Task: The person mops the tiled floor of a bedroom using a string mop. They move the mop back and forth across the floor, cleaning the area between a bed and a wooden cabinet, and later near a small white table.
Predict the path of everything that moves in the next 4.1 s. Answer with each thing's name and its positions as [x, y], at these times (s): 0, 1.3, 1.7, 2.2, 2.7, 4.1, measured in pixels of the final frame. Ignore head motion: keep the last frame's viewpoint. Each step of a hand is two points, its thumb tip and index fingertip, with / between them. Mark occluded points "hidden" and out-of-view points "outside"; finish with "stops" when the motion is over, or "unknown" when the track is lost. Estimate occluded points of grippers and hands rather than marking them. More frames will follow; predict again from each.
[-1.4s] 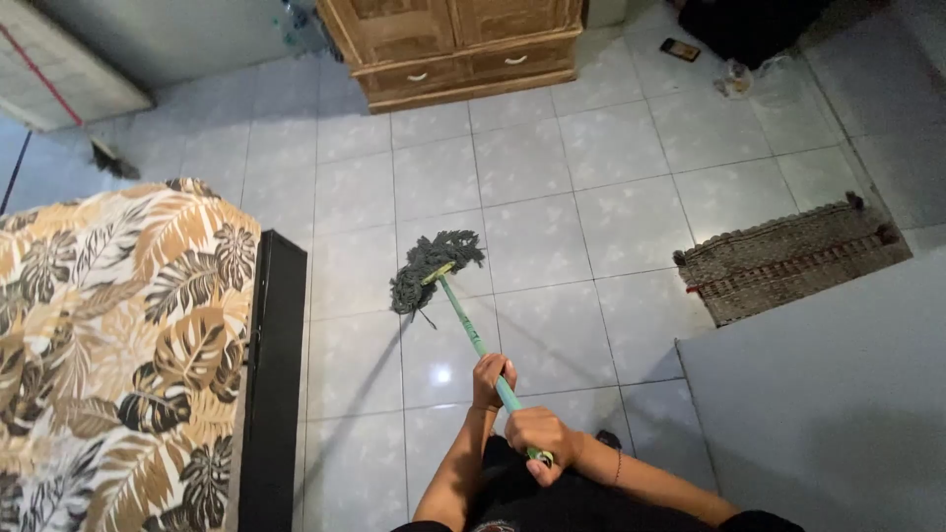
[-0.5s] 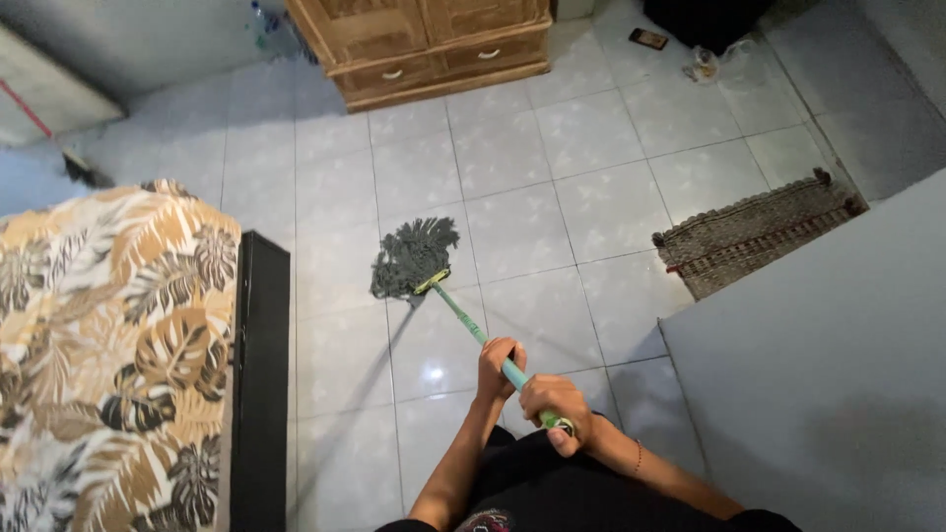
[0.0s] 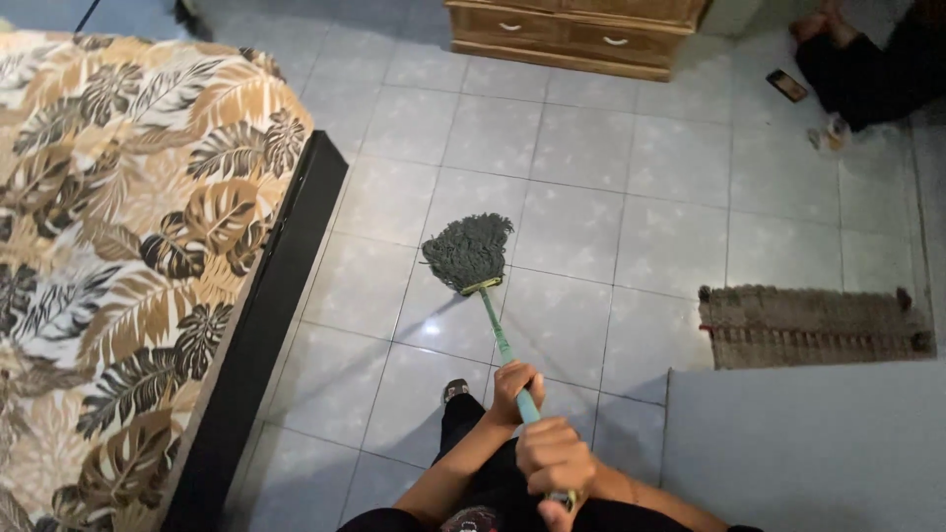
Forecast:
green-handled string mop: [500, 334] [475, 286] [488, 352] [453, 310] [457, 248] [459, 244]
left hand: [537, 373]/[523, 393] [533, 334]/[532, 338] [562, 396]/[560, 411] [532, 389]/[529, 389] [517, 313]/[516, 315] [513, 314]/[510, 327]
right hand: [542, 507]/[532, 491] [513, 408]/[507, 414] [526, 471]/[525, 481] [470, 454]/[494, 459] [474, 339]/[479, 349] [480, 352]/[490, 362]

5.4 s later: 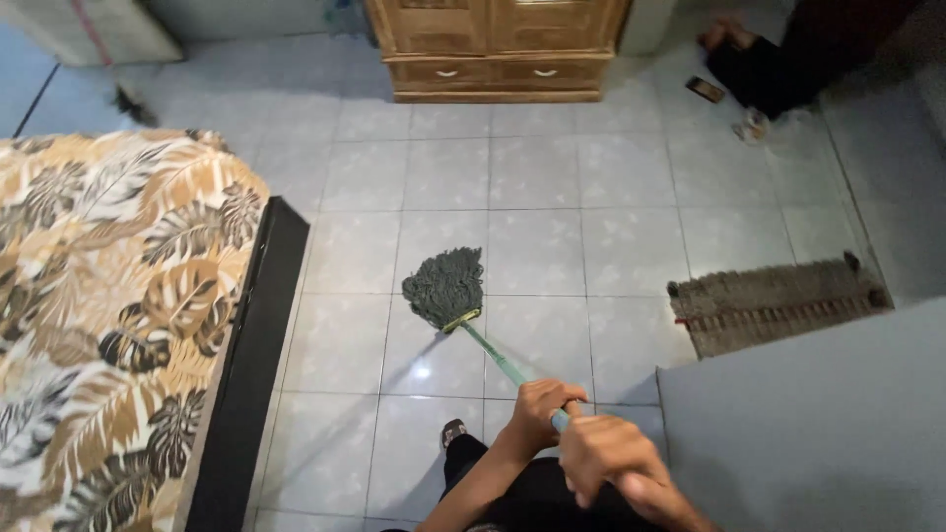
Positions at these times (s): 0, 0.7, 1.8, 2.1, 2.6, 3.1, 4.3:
green-handled string mop: [497, 358] [442, 322] [513, 352] [515, 345] [448, 272] [414, 237] [475, 324]
left hand: [570, 397]/[584, 403] [528, 394]/[528, 393] [552, 373]/[538, 386] [545, 372]/[540, 382] [480, 308]/[476, 312] [455, 278]/[449, 282] [506, 363]/[496, 372]
right hand: [629, 479]/[587, 507] [482, 413]/[481, 397] [625, 487]/[570, 441] [549, 474]/[556, 455] [452, 366]/[455, 354] [411, 319]/[406, 313] [551, 471]/[522, 453]

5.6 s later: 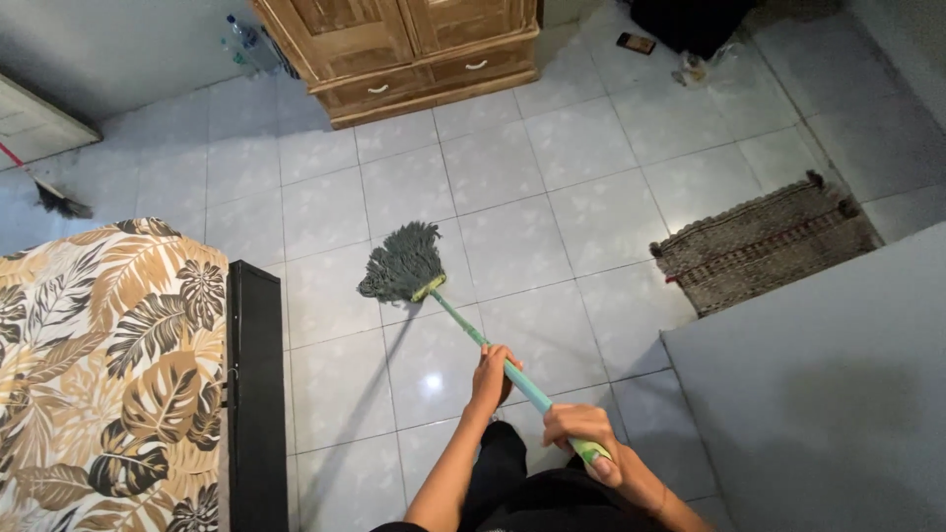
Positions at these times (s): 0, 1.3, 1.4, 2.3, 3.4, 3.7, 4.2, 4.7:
green-handled string mop: [467, 327] [427, 316] [410, 307] [422, 338] [543, 392] [472, 366] [344, 338] [404, 374]
left hand: [523, 363]/[515, 364] [482, 343]/[485, 335] [464, 335]/[469, 326] [490, 348]/[480, 355] [606, 388]/[607, 384] [535, 366]/[540, 360] [405, 341]/[400, 338] [463, 367]/[459, 374]
right hand: [598, 454]/[548, 447] [564, 388]/[519, 390] [535, 376]/[492, 377] [567, 413]/[529, 410] [815, 438]/[747, 449] [669, 391]/[625, 408] [442, 377]/[418, 386] [524, 413]/[496, 427]

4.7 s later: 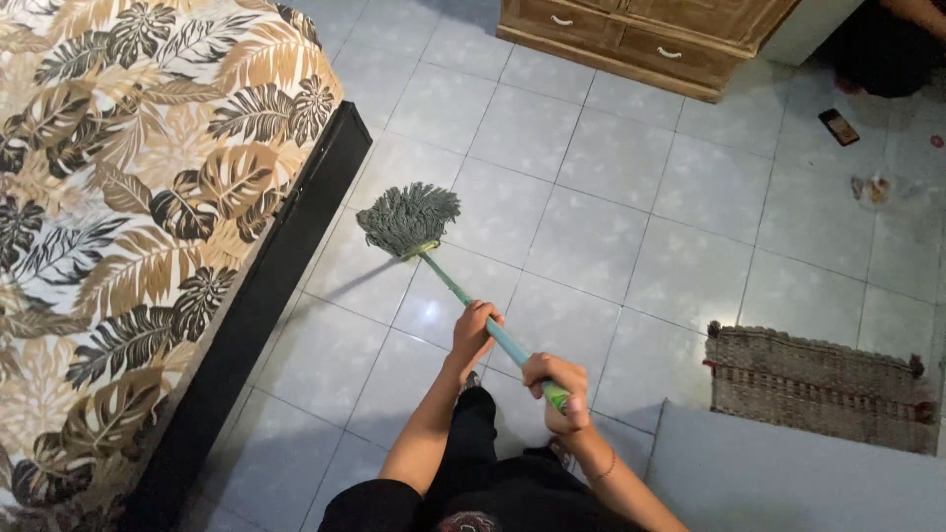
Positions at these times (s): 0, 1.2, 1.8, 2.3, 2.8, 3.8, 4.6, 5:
green-handled string mop: [460, 293] [504, 391] [406, 258] [407, 285] [474, 408] [393, 461] [321, 493] [363, 444]
left hand: [501, 320]/[494, 324] [539, 407]/[559, 396] [451, 297]/[454, 286] [449, 321]/[441, 319] [510, 403]/[499, 418] [447, 453]/[433, 459] [388, 474]/[376, 487] [422, 446]/[405, 465]
right hand: [571, 397]/[527, 390] outside [495, 361]/[467, 359] [472, 409]/[453, 400] outside outside outside outside

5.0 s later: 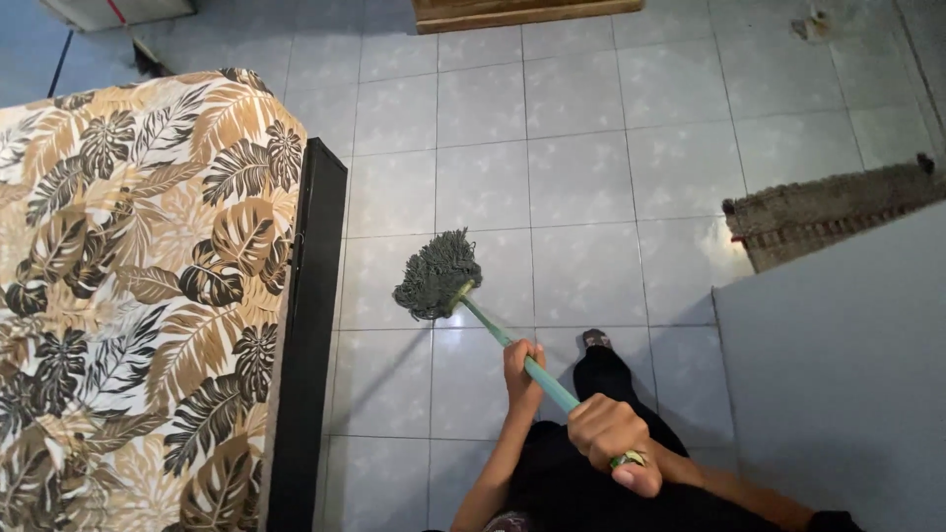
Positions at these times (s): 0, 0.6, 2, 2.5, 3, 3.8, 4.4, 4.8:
green-handled string mop: [497, 334] [477, 213] outside [549, 476] [526, 326] [515, 359] outside [551, 456]
left hand: [539, 343]/[530, 367] [518, 264]/[514, 259] [612, 509]/[616, 512] [601, 457]/[594, 488] [587, 352]/[585, 371] [560, 378]/[561, 406] outside [603, 480]/[603, 503]
right hand: [612, 470]/[609, 469] [597, 279]/[590, 291] outside outside [622, 480]/[655, 465] [610, 478]/[620, 468] outside outside

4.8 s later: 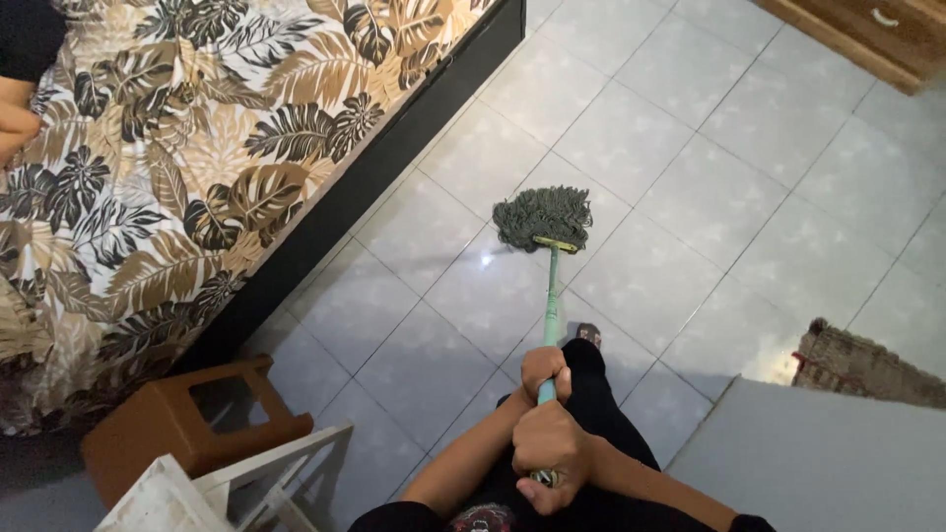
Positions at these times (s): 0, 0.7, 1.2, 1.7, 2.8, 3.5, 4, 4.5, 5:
green-handled string mop: [553, 306] [634, 169] [623, 171] [584, 280] [588, 172] [581, 197] [550, 315] [558, 293] [596, 174]
left hand: [567, 364]/[551, 382] [647, 224]/[631, 240] [637, 254]/[623, 249] [597, 316]/[580, 334] [611, 228]/[598, 248] [605, 257]/[593, 262] [588, 357]/[571, 373] [585, 341]/[567, 363] [614, 233]/[597, 251]
right hand: [516, 479]/[528, 478] [653, 270]/[632, 280] [614, 283]/[612, 291] [591, 395]/[572, 392] [621, 276]/[601, 286] [613, 290]/[595, 306] [592, 446]/[557, 438] [581, 449]/[559, 443] [615, 282]/[595, 290]

